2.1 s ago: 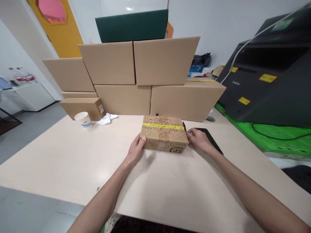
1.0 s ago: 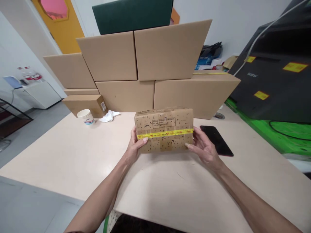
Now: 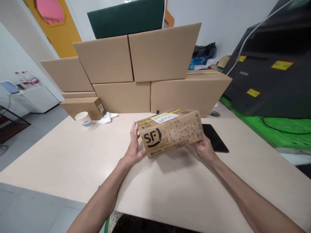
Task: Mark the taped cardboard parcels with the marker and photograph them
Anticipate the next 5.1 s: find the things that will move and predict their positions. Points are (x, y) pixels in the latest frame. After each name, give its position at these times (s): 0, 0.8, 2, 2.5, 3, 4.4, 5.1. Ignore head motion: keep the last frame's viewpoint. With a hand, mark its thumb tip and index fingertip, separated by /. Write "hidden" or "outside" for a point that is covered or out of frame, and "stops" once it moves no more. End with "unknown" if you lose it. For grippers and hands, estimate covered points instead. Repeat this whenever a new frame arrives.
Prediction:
small cardboard parcel with yellow tape: (170, 133) (163, 131) (154, 134) (152, 132) (130, 115) (156, 139) (157, 134)
black marker pen: (179, 124) (179, 124) (179, 124) (179, 124) (179, 124) (205, 125) (193, 131)
right hand: (184, 138)/(186, 131) (191, 139)/(189, 132) (167, 137)/(165, 133) unknown

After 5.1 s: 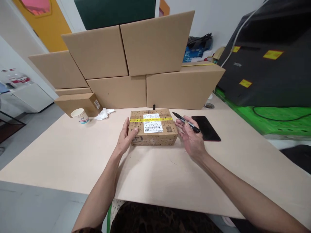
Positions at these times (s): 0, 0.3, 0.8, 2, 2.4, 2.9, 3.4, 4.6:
small cardboard parcel with yellow tape: (153, 127) (155, 132) (155, 140) (166, 125) (168, 124) (162, 124) (163, 118) (164, 119)
black marker pen: (187, 122) (189, 121) (184, 124) (201, 117) (201, 118) (203, 121) (203, 141) (192, 151)
left hand: (137, 128)/(130, 117) (135, 126)/(134, 119) (159, 165)/(151, 141) (159, 131)/(155, 121) (159, 142)/(164, 118) (155, 143)/(145, 114) (156, 135)/(149, 103) (157, 134)/(153, 107)
right hand: (185, 122)/(184, 118) (187, 120)/(186, 117) (182, 122)/(179, 120) (211, 112)/(198, 113) (208, 112)/(199, 115) (198, 114)/(200, 118) (181, 136)/(191, 134) (177, 138)/(175, 140)

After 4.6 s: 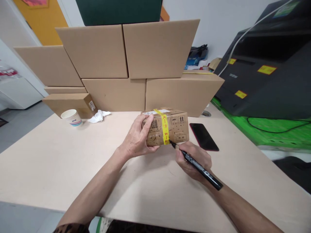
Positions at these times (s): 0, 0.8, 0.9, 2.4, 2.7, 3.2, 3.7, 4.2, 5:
small cardboard parcel with yellow tape: (165, 127) (166, 129) (167, 129) (167, 129) (164, 128) (160, 127) (159, 126) (156, 125) (162, 121)
black marker pen: (196, 166) (199, 165) (194, 162) (198, 159) (202, 135) (180, 145) stops
black smartphone with red edge: (204, 137) (204, 137) (204, 137) (204, 137) (204, 137) (204, 137) (205, 138) (209, 142) hidden
left hand: (155, 142)/(154, 114) (157, 144)/(157, 117) (157, 144)/(158, 117) (159, 147)/(161, 125) (155, 146)/(157, 129) (151, 145)/(153, 131) (152, 144)/(153, 131) (150, 142)/(142, 122) (156, 136)/(161, 118)
right hand: (178, 148)/(176, 151) (179, 146)/(178, 148) (177, 147)/(175, 148) (180, 144)/(180, 143) (193, 129)/(191, 124) (188, 133)/(185, 127) (192, 133)/(209, 128) (192, 132)/(200, 133) (190, 131)/(190, 126)

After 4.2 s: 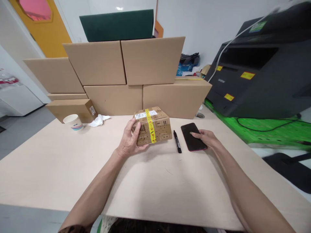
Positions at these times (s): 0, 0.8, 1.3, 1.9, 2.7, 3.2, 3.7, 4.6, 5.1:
small cardboard parcel with yellow tape: (153, 126) (158, 123) (157, 122) (155, 121) (157, 123) (157, 125) (161, 130) (159, 130) (158, 131)
black smartphone with red edge: (193, 137) (183, 132) (188, 133) (174, 131) (173, 134) (174, 133) (203, 132) (196, 139) (194, 140)
left hand: (148, 143)/(140, 123) (153, 137)/(156, 120) (155, 135)/(159, 122) (156, 132)/(156, 120) (154, 136)/(151, 116) (154, 138)/(149, 116) (154, 145)/(152, 126) (154, 147)/(151, 130) (152, 150)/(148, 134)
right hand: (188, 133)/(194, 134) (182, 130)/(183, 127) (176, 131)/(176, 126) (168, 127)/(171, 123) (169, 129)/(178, 124) (171, 128)/(180, 123) (203, 127)/(210, 129) (197, 137)/(201, 135) (188, 132)/(188, 135)

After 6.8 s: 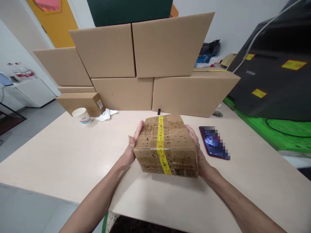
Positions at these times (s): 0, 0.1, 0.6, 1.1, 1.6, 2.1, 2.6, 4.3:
small cardboard parcel with yellow tape: (165, 145) (166, 141) (161, 128) (168, 132) (162, 136) (157, 130) (160, 131) (160, 135)
left hand: (129, 138)/(143, 123) (134, 134)/(145, 124) (143, 136)/(147, 128) (145, 142)/(140, 121) (146, 141)/(145, 126) (133, 128)/(146, 129) (136, 129)/(146, 130) (125, 124)/(132, 123)
right hand: (177, 153)/(180, 131) (176, 151)/(183, 130) (184, 140)/(181, 130) (180, 146)/(176, 130) (179, 150)/(179, 128) (186, 142)/(178, 130) (183, 147)/(177, 130) (197, 132)/(187, 120)

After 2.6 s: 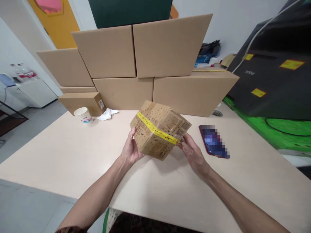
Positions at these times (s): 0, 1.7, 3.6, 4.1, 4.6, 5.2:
small cardboard parcel with yellow tape: (160, 129) (160, 134) (170, 135) (169, 146) (165, 141) (167, 133)
left hand: (136, 128)/(146, 129) (126, 122)/(133, 122) (150, 146)/(152, 126) (145, 149)/(149, 124) (144, 143)/(139, 120) (148, 137)/(147, 125)
right hand: (182, 145)/(177, 128) (197, 131)/(187, 118) (188, 142)/(174, 133) unknown

